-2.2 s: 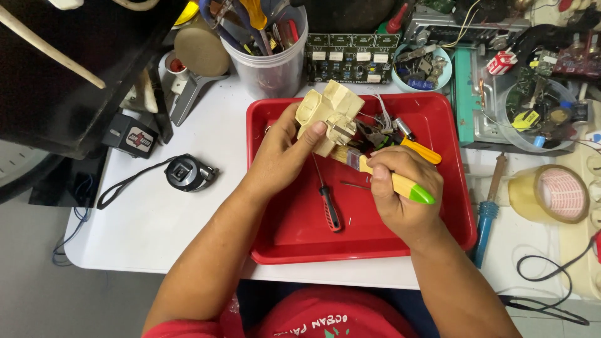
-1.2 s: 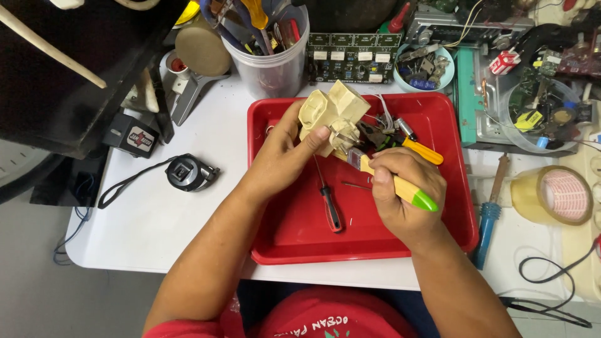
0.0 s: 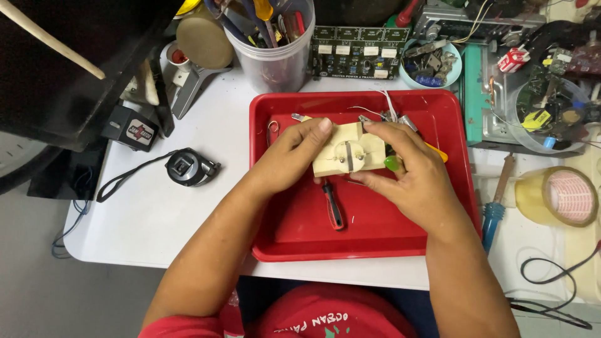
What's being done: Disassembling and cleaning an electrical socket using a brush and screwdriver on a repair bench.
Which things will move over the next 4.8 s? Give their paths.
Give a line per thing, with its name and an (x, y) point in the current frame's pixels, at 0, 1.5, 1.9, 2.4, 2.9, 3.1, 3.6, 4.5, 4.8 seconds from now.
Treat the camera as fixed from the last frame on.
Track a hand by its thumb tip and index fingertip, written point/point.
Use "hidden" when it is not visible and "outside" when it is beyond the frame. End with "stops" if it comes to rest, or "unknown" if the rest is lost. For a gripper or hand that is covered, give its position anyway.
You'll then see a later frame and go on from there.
cream plug-in socket adapter: (347, 150) (352, 144) (352, 146) (342, 120) (327, 105) (326, 104) (328, 106) (304, 91) (310, 101)
wooden paintbrush with green tip: (391, 155) (442, 169) (437, 169) (474, 129) (393, 150) (395, 152) (390, 176) (424, 141) (420, 151)
left hand: (330, 122)/(333, 154) (351, 160)/(344, 126) (353, 168)/(349, 126) (325, 117)/(344, 122) (300, 92)/(341, 116) (300, 93)/(341, 115) (301, 95)/(341, 121) (304, 109)/(318, 86) (321, 123)/(315, 90)
right hand: (356, 176)/(366, 127) (464, 167)/(424, 162) (461, 158)/(420, 161) (519, 142)/(480, 124) (399, 168)/(393, 143) (404, 166)/(393, 143) (398, 184)/(374, 167) (397, 180)/(415, 148) (400, 189)/(416, 153)

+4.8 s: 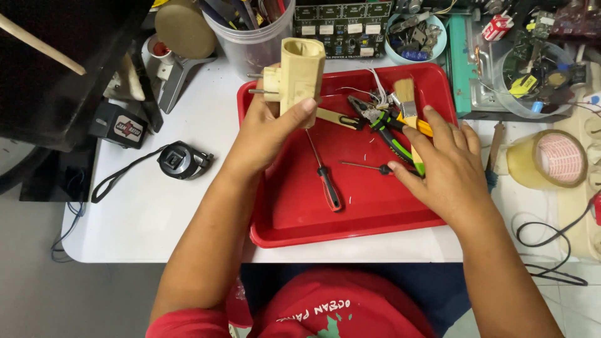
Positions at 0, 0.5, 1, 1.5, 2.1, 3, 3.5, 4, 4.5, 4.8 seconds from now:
cream plug-in socket adapter: (298, 81) (317, 92) (324, 99) (336, 119) (340, 143) (342, 148) stops
red and black screwdriver: (384, 169) (384, 170) (406, 164) (403, 158) (387, 157) (391, 155) (384, 161) (382, 154) stops
left hand: (310, 102)/(302, 70) (333, 119)/(301, 66) (337, 126)/(308, 65) (335, 146)/(335, 90) (337, 172)/(344, 116) (344, 174)/(348, 121) (335, 172)/(345, 125) (336, 172)/(351, 119) stops
right hand: (394, 164)/(407, 127) (381, 177)/(385, 162) (404, 168)/(408, 156) (411, 163)/(404, 154) (389, 162)/(386, 154) (392, 158)/(386, 152) (390, 168)/(383, 157) (389, 161)/(382, 152) (387, 157)/(393, 165) (384, 161)/(376, 156)

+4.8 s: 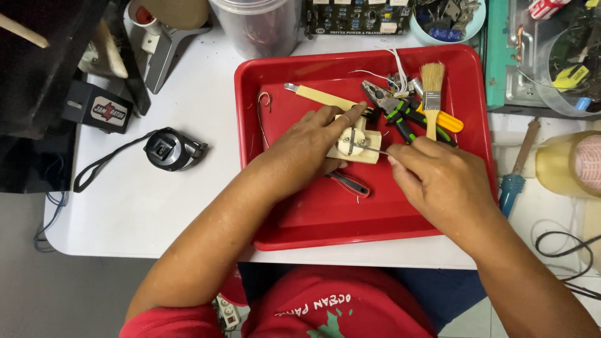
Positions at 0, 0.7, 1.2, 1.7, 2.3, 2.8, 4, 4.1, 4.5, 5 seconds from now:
left hand: (346, 165)/(364, 104) (347, 167)/(361, 107) (349, 164)/(358, 102) (349, 165)/(359, 103) (348, 165)/(358, 103) (347, 165)/(356, 101) (340, 160)/(346, 125) stops
right hand: (399, 161)/(390, 153) (401, 176)/(401, 154) (398, 163)/(392, 153) (400, 160)/(397, 159) (396, 157)/(397, 159) (400, 156)/(404, 161) (398, 160)/(386, 146) (397, 156)/(386, 144) (400, 154)/(391, 143) (397, 148)/(382, 144)

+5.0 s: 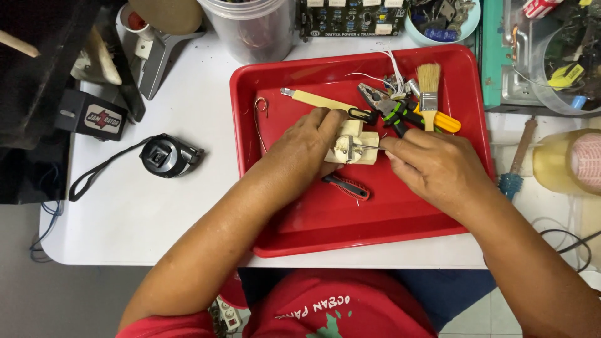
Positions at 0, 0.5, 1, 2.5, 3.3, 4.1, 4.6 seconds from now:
left hand: (337, 170)/(343, 125) (343, 164)/(342, 128) (341, 164)/(343, 126) (341, 164)/(347, 122) (341, 164)/(348, 124) (339, 163)/(349, 116) (340, 163)/(347, 114)
right hand: (394, 150)/(379, 147) (397, 152)/(388, 146) (397, 153)/(390, 147) (398, 151)/(391, 148) (399, 152)/(393, 153) (391, 152)/(397, 163) (377, 152)/(389, 175)

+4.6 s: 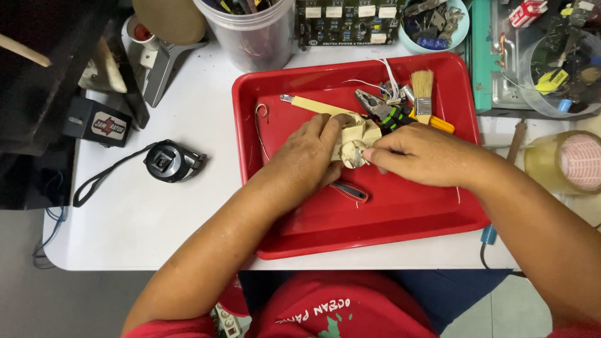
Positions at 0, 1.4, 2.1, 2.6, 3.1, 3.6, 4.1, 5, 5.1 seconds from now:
red and black screwdriver: (389, 150) (382, 153) (387, 150) (390, 147) (395, 156) (394, 164) (396, 160) (409, 158) (411, 157)
left hand: (340, 166)/(346, 118) (335, 167)/(340, 121) (335, 166)/(335, 123) (360, 172)/(335, 127) (363, 170)/(344, 130) (362, 171)/(343, 127) (361, 173)/(342, 128) (365, 172)/(330, 121) (365, 181)/(339, 101)
right hand: (376, 154)/(388, 177) (359, 157)/(391, 177) (383, 152)/(371, 164) (389, 148)/(385, 162) (395, 163)/(385, 148) (390, 171)/(384, 172) (395, 166)/(388, 163) (411, 164)/(389, 157) (409, 164)/(387, 160)

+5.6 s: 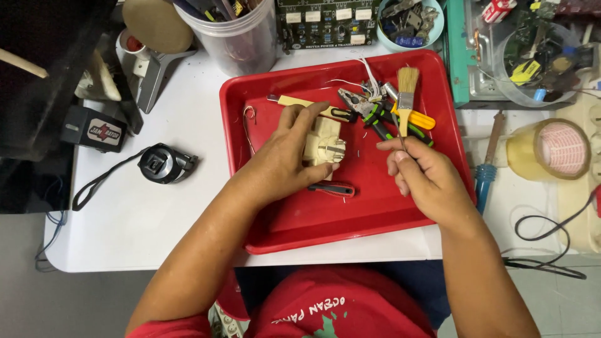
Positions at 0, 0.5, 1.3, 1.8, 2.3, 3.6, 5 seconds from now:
cream plug-in socket adapter: (323, 146) (319, 130) (322, 146) stops
red and black screwdriver: (406, 150) (403, 140) (354, 176) (357, 172) stops
left hand: (329, 172)/(328, 107) (329, 155)/(305, 107) (335, 168)/(318, 118) (335, 170)/(320, 119) (335, 171)/(323, 120) (337, 171)/(322, 120) (335, 169)/(321, 129)
right hand: (402, 156)/(379, 149) (403, 146)/(387, 137) (365, 190)/(353, 174) (362, 181)/(353, 169) (365, 181)/(363, 173) (357, 172)/(335, 142) (349, 171)/(336, 141)

